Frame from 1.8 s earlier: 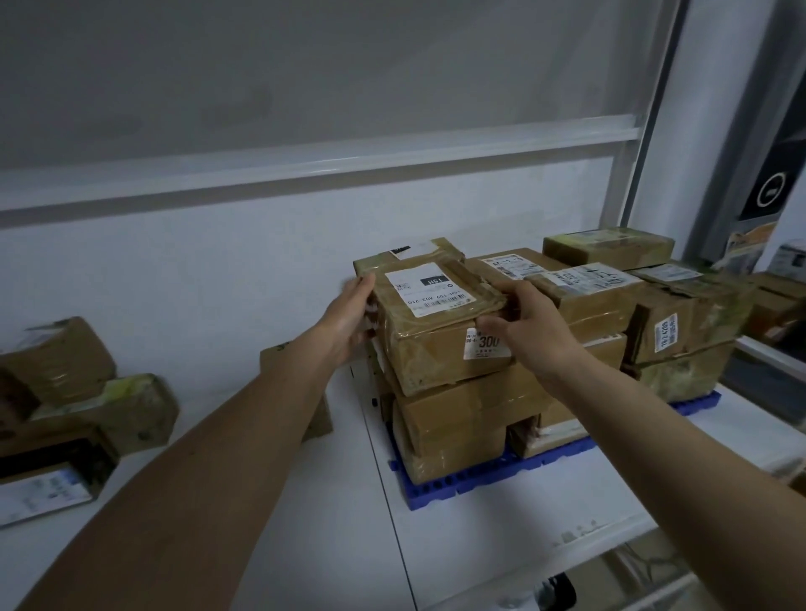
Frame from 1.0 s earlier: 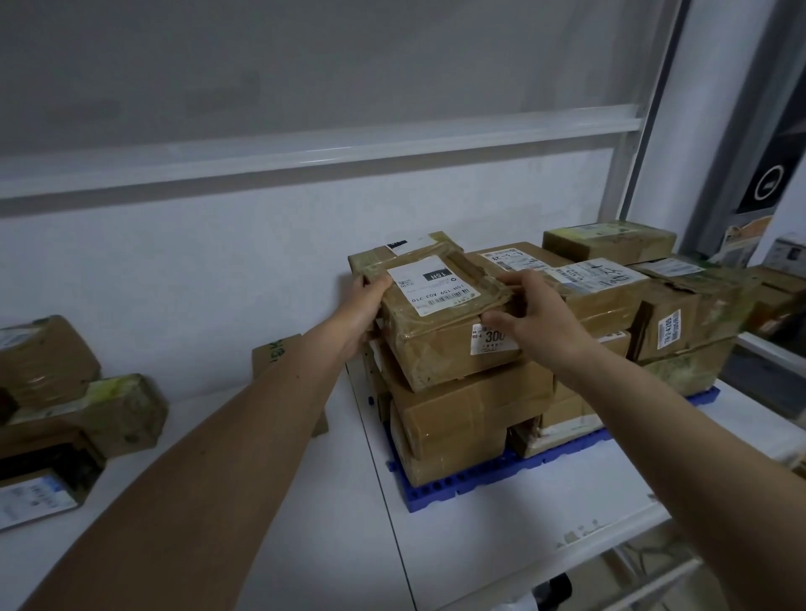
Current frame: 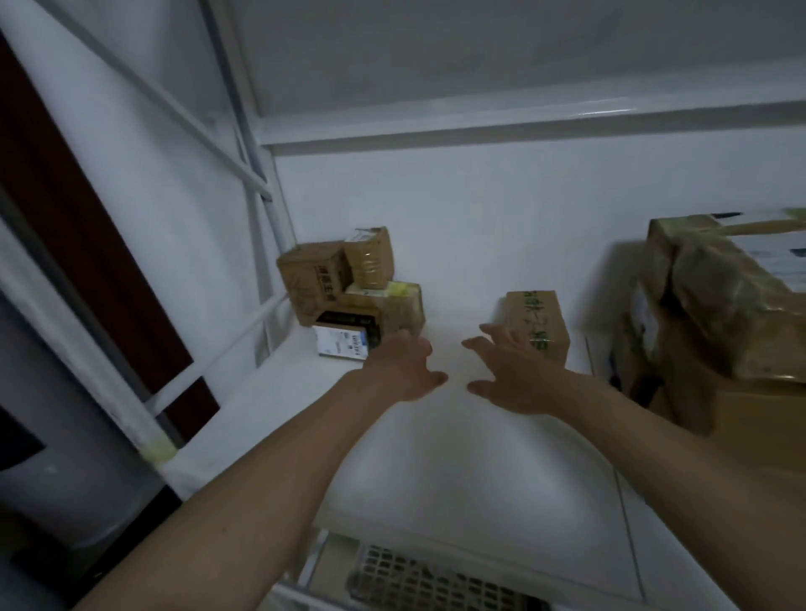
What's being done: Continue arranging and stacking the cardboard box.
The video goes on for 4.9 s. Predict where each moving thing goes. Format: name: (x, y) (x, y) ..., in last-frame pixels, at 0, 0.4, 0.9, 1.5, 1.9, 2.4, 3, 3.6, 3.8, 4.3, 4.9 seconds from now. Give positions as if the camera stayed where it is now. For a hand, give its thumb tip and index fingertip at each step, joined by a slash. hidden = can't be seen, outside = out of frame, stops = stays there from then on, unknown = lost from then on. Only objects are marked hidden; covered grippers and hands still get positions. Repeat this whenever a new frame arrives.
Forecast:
large printed cardboard box labeled 11-2-9: (315, 280) (315, 280) (315, 280) (319, 283) (315, 276) (292, 255) (285, 274) (370, 261) (432, 272) (628, 312) outside
left hand: (449, 370)/(428, 344) (333, 341)/(327, 329) (286, 301)/(284, 290) (287, 250)/(285, 257) (281, 241)/(280, 249) (244, 242)/(231, 248) (241, 324)/(227, 290) (311, 321)/(300, 274) (366, 344)/(354, 288) (537, 453)/(515, 334) outside
right hand: (462, 381)/(461, 333) (343, 354)/(353, 318) (274, 309)/(299, 294) (309, 253)/(316, 266) (294, 247)/(300, 256) (285, 249)/(284, 252) (269, 311)/(281, 269) (335, 312)/(362, 280) (387, 334)/(428, 291) (610, 468)/(702, 383) unknown

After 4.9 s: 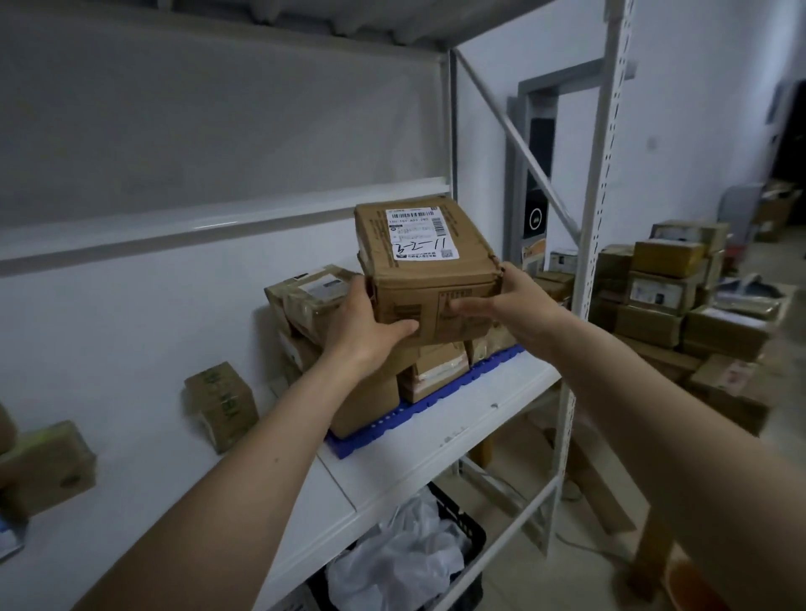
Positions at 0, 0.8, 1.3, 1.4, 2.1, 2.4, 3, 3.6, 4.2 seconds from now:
large printed cardboard box labeled 11-2-9: (426, 268) (489, 215) (432, 205) (434, 204) (464, 212) (477, 220) (494, 247) (486, 248) (485, 248)
left hand: (417, 317)/(385, 275) (486, 241)/(462, 224) (426, 200)/(409, 210) (424, 191)/(409, 206) (437, 198)/(446, 209) (444, 198)/(449, 216) (497, 244)/(464, 237) (482, 244)/(456, 235) (480, 244)/(455, 238)
right hand: (453, 312)/(453, 275) (505, 231)/(504, 214) (443, 205)/(442, 199) (448, 184)/(443, 195) (481, 193)/(487, 190) (495, 204)/(500, 205) (506, 233)/(514, 234) (500, 237)/(505, 234) (498, 239)/(501, 236)

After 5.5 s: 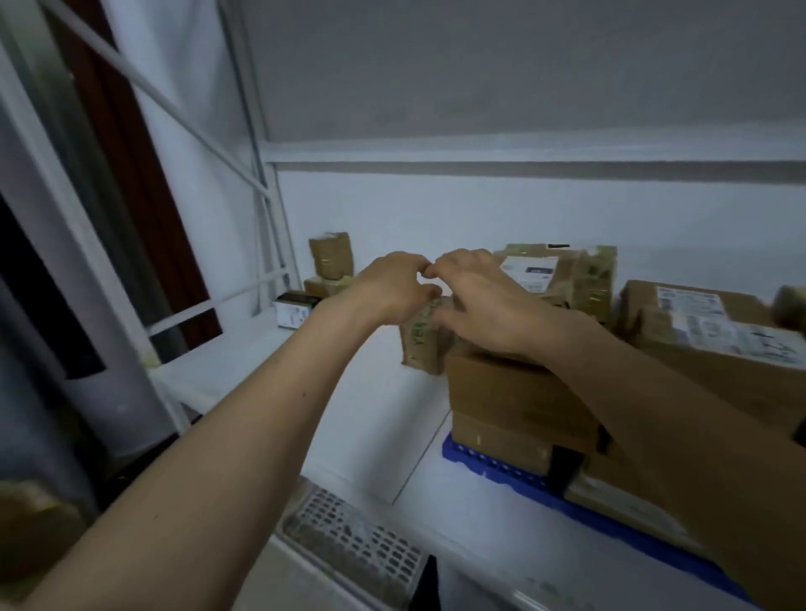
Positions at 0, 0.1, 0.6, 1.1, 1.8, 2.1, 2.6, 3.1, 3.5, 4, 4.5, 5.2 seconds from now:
small crumpled cardboard box: (331, 256) (331, 256) (331, 256) (331, 256) (331, 256) (331, 256) (332, 249) (352, 242) (399, 227) (453, 193) (619, 181) (669, 251)
left hand: (441, 283)/(431, 272) (399, 307)/(389, 303) (241, 356)/(236, 331) (237, 350)/(236, 331) (288, 283)/(281, 269) (314, 256)/(299, 247) (322, 256)/(314, 246) (334, 246)/(341, 248) (371, 232)/(387, 239) (430, 195)/(455, 198) (541, 316)/(585, 267) (614, 241)/(629, 216)
right hand: (428, 306)/(420, 265) (385, 326)/(380, 292) (275, 365)/(290, 329) (268, 350)/(287, 317) (303, 281)/(317, 267) (312, 260)/(327, 244) (311, 271)/(321, 238) (314, 255)/(342, 219) (351, 244)/(398, 198) (404, 222)/(486, 150) (588, 219)/(675, 119) (692, 279)/(681, 212)

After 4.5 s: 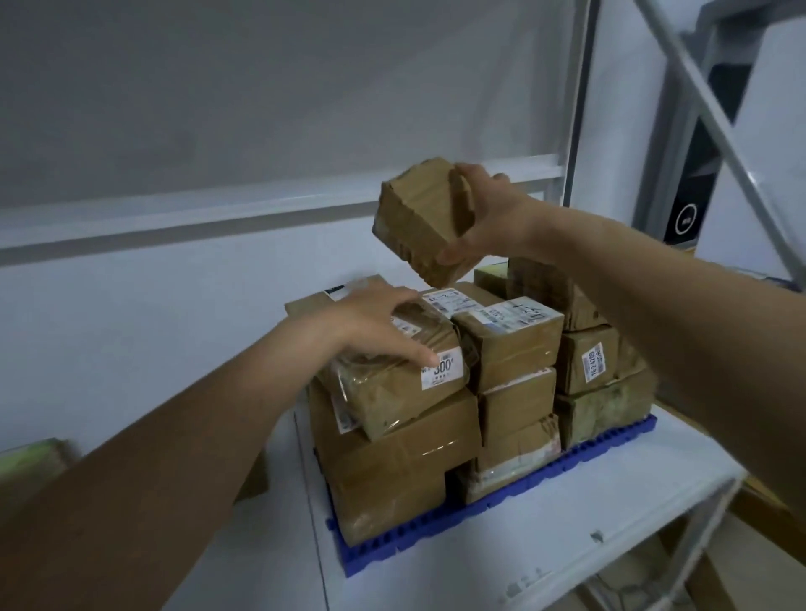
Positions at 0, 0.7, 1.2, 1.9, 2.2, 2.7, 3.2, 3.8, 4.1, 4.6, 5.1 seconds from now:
small crumpled cardboard box: (426, 220) (435, 266) (432, 275) (421, 275) stops
left hand: (445, 357)/(430, 298) (447, 269)/(425, 246) (426, 285)/(410, 251) (412, 250)/(385, 233) (331, 267)/(296, 249) (35, 490)/outside outside outside outside outside outside
right hand: (434, 258)/(450, 168) (465, 280)/(428, 234) (462, 277)/(418, 246) (423, 251)/(394, 227) (341, 263)/(305, 236) (93, 447)/(26, 406) outside outside outside outside outside

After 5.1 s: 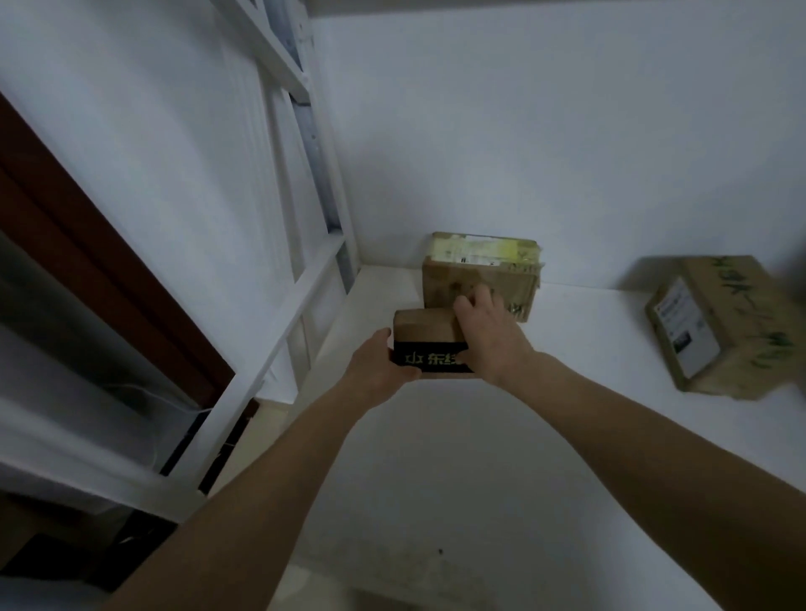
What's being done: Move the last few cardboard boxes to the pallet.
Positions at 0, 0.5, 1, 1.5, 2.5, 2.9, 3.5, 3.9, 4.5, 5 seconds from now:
small cardboard box with black tape: (432, 343) (438, 358) (451, 375) (531, 398) hidden hidden hidden hidden outside outside
left hand: (420, 369)/(390, 331) (410, 411)/(369, 341) (418, 417)/(400, 341) (484, 454)/(488, 345) unknown
right hand: (463, 352)/(460, 315) (482, 390)/(471, 304) (487, 412)/(470, 338) (584, 464)/(566, 361) unknown

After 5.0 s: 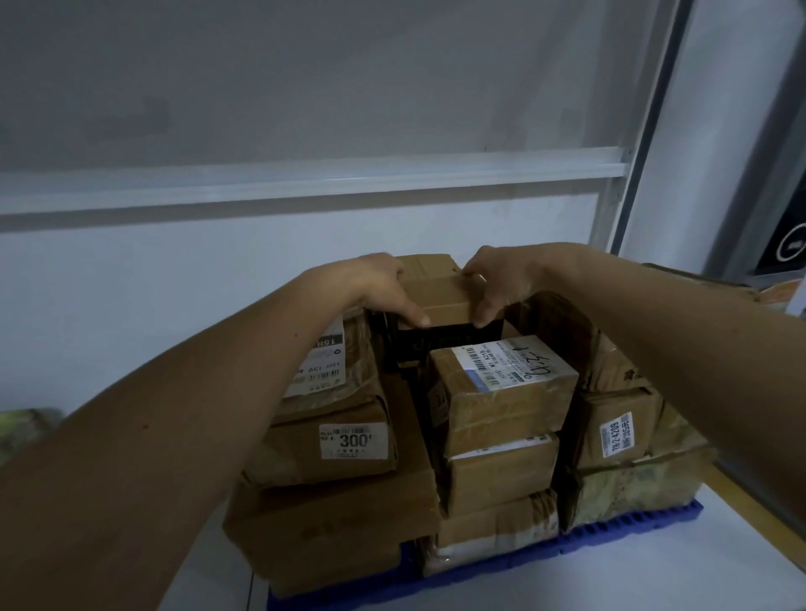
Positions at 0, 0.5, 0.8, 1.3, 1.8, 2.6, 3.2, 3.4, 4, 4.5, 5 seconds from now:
cardboard box with yellow tape: (20, 431) (20, 431) (20, 431) (20, 431) (20, 431) (20, 431) (13, 456) (20, 456) outside (15, 461) (60, 377)
left hand: (432, 319)/(404, 273) (286, 305)/(257, 257) (81, 455)/(41, 405) outside outside outside outside outside outside outside outside
right hand: (475, 325)/(462, 279) (304, 316)/(277, 253) (151, 429)/(103, 356) outside outside outside outside/(27, 453) outside/(25, 456) outside/(0, 445) outside outside

